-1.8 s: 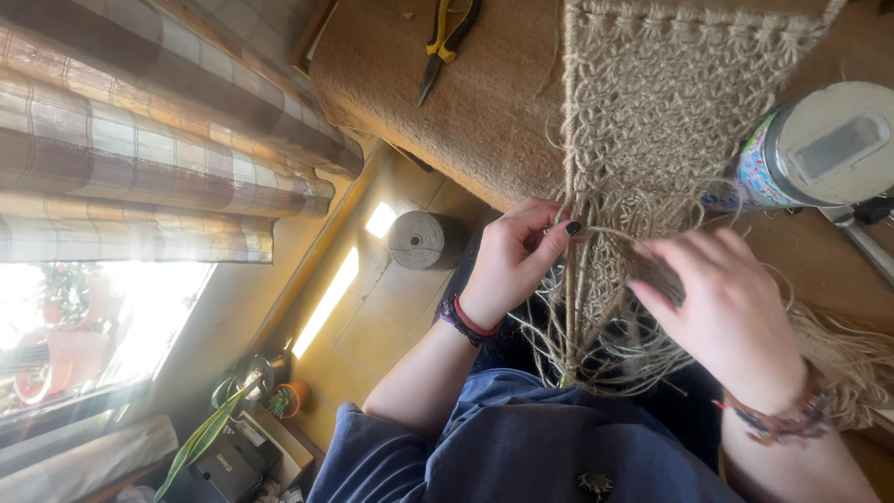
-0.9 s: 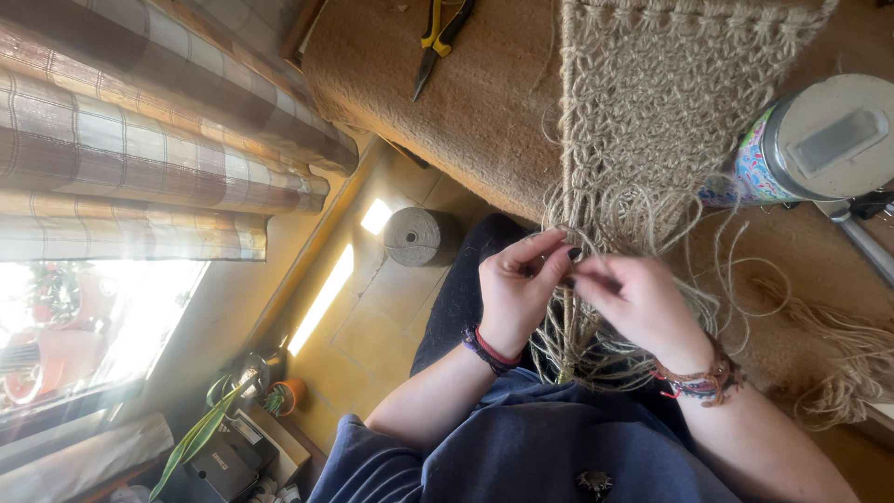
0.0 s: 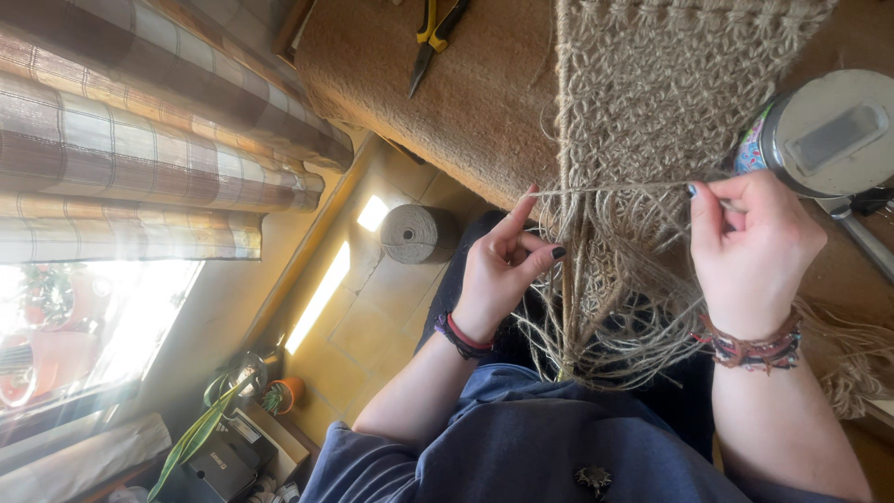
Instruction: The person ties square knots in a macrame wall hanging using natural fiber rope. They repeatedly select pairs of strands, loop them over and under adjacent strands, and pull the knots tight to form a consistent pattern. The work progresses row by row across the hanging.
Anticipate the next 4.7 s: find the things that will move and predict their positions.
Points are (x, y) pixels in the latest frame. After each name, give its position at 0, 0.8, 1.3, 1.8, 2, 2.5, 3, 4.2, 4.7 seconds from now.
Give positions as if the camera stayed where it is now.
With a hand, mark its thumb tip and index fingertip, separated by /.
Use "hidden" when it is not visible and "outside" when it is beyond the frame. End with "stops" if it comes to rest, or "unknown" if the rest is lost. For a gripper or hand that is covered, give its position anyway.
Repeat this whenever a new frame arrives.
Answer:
left hand: (559, 252)/(532, 191) (400, 211)/(418, 219) (496, 253)/(495, 250) (611, 189)/(611, 193) (613, 201)/(609, 195) (614, 244)/(608, 239) (580, 262)/(584, 240) (594, 273)/(588, 261) (594, 258)/(606, 250)
right hand: (700, 183)/(712, 202) (592, 279)/(608, 270) (604, 254)/(629, 232) (621, 282)/(631, 279) (639, 284)/(632, 263) (621, 234)/(633, 241) (662, 266)/(674, 268) (604, 239)/(596, 245) (604, 280)/(601, 277)

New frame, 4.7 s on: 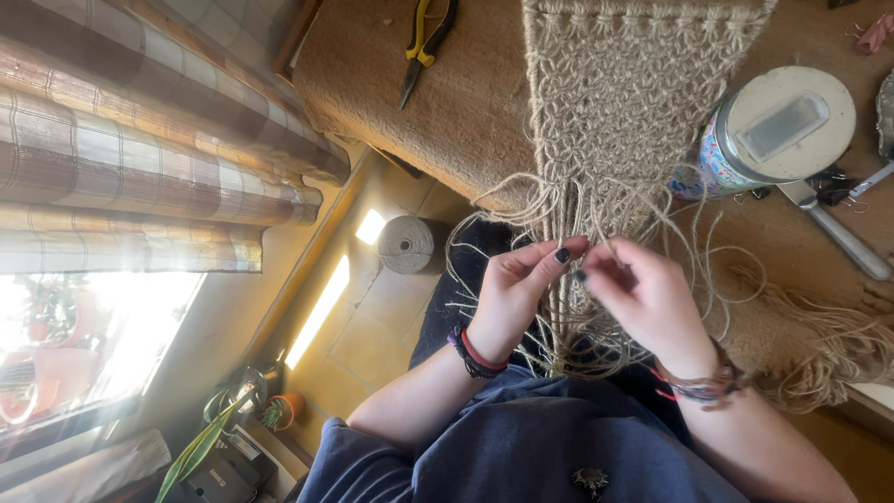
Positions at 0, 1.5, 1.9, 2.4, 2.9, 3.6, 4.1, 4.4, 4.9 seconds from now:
left hand: (574, 248)/(585, 240) (565, 248)/(563, 239) (498, 264)/(482, 283) (558, 268)/(551, 268) (516, 267)/(499, 259) (556, 272)/(546, 279) (565, 276)/(539, 219) (559, 273)/(514, 200) (532, 267)/(496, 185)
right hand: (585, 270)/(582, 268) (594, 245)/(588, 236) (607, 244)/(601, 238) (598, 248)/(589, 239) (588, 263)/(580, 251) (567, 305)/(560, 310) (658, 217)/(659, 221) (692, 175)/(700, 200) (715, 189)/(721, 212)

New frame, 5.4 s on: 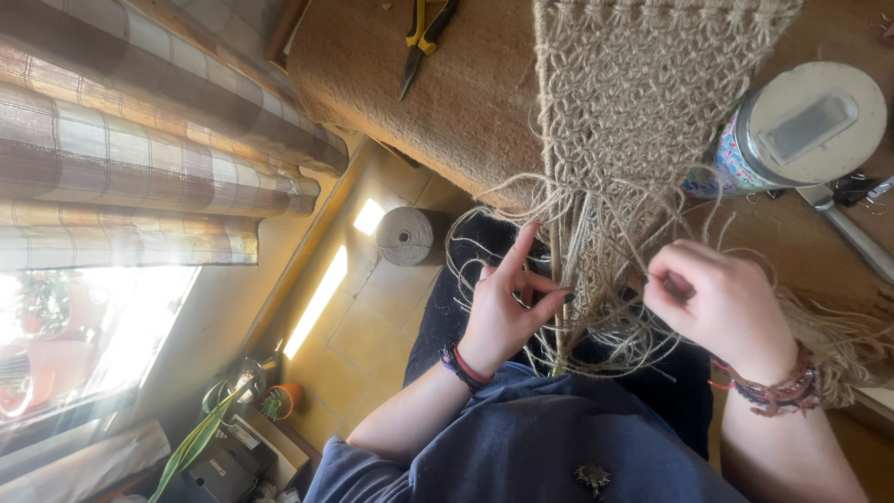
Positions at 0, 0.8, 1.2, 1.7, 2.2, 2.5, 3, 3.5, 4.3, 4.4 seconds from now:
left hand: (565, 297)/(536, 224) (579, 287)/(581, 294) (491, 263)/(500, 245) (561, 284)/(546, 288) (576, 273)/(569, 270) (583, 275)/(571, 275) (561, 273)/(550, 279) (568, 273)/(559, 282) (554, 283)/(542, 266) (547, 279)/(552, 292)
right hand: (654, 279)/(663, 288) (593, 281)/(593, 270) (589, 271)/(599, 254) (601, 278)/(592, 270) (592, 274)/(591, 258) (623, 267)/(622, 264) (819, 278)/(825, 278) (675, 307)/(693, 249) (564, 315)/(559, 329) (558, 328)/(559, 344)

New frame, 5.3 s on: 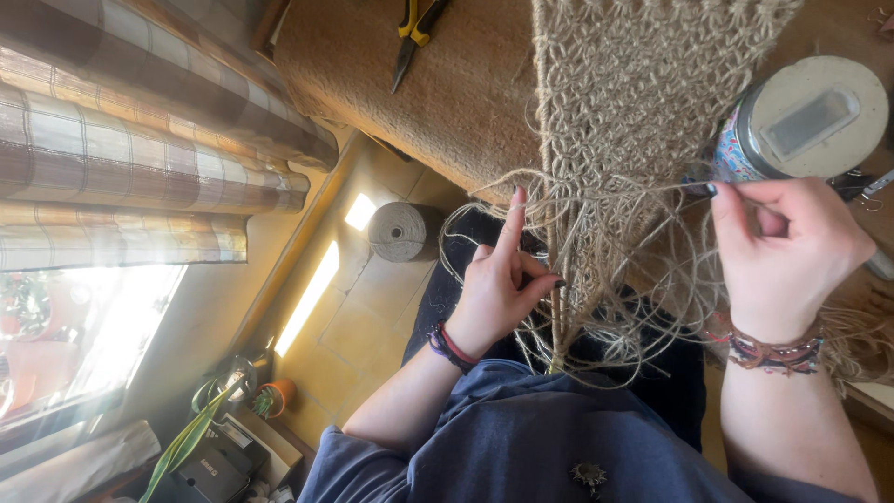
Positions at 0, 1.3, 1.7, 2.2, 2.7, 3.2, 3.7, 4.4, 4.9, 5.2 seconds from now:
left hand: (555, 283)/(515, 199) (508, 369)/(534, 371) (418, 279)/(435, 282) (544, 303)/(577, 291) (607, 205)/(628, 197) (617, 228)/(625, 219) (589, 243)/(596, 245) (603, 243)/(608, 241) (611, 261)/(614, 261) (601, 254)/(620, 264)
right hand: (724, 180)/(738, 201) (585, 362)/(584, 339) (569, 293)/(533, 286) (637, 241)/(679, 190) (625, 301)/(626, 304) (640, 243)/(645, 223) (697, 224)/(707, 218) (631, 233)/(630, 231) (613, 245)/(605, 247) (607, 269)/(613, 268)

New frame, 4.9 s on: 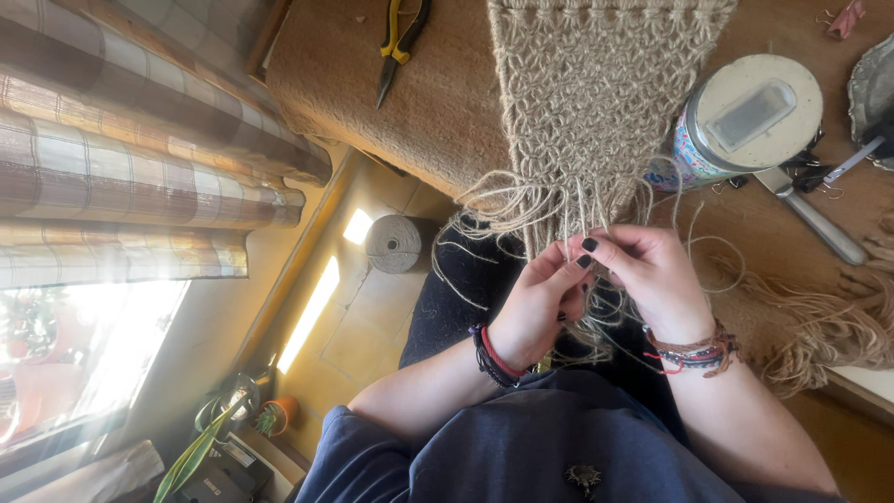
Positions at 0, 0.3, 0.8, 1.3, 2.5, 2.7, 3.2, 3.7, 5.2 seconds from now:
left hand: (584, 257)/(586, 257) (570, 248)/(589, 257) (578, 252)/(590, 245) (573, 249)/(591, 252) (531, 246)/(537, 261) (456, 234)/(437, 286) (528, 261)/(531, 244) (494, 312)/(483, 311) (556, 259)/(547, 218)
right hand: (584, 240)/(577, 243) (582, 265)/(588, 264) (594, 256)/(573, 265) (588, 253)/(575, 229) (597, 240)/(600, 229) (601, 238)/(600, 229) (597, 249)/(591, 238) (590, 257)/(576, 253) (665, 201)/(670, 200)

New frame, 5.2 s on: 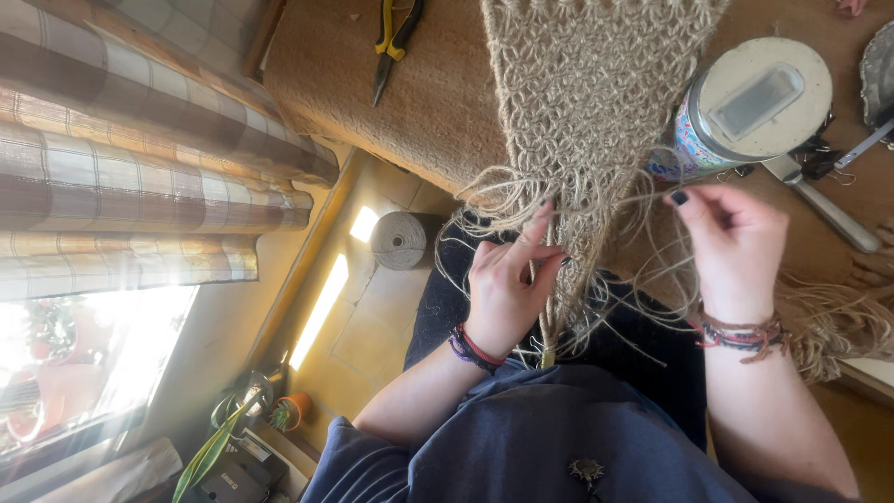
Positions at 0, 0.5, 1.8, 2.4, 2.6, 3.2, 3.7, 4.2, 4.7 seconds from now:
left hand: (559, 253)/(549, 212) (545, 252)/(515, 200) (580, 274)/(583, 287) (485, 264)/(497, 241) (561, 286)/(578, 271) (595, 264)/(574, 260) (549, 242)/(549, 263) (561, 247)/(578, 260) (575, 253)/(587, 256)
right hand: (671, 192)/(676, 190) (730, 175)/(729, 187) (605, 263)/(597, 263) (594, 253)/(598, 235) (585, 256)/(591, 237) (604, 259)/(598, 221) (787, 228)/(789, 215) (610, 259)/(612, 244) (606, 291)/(609, 258)

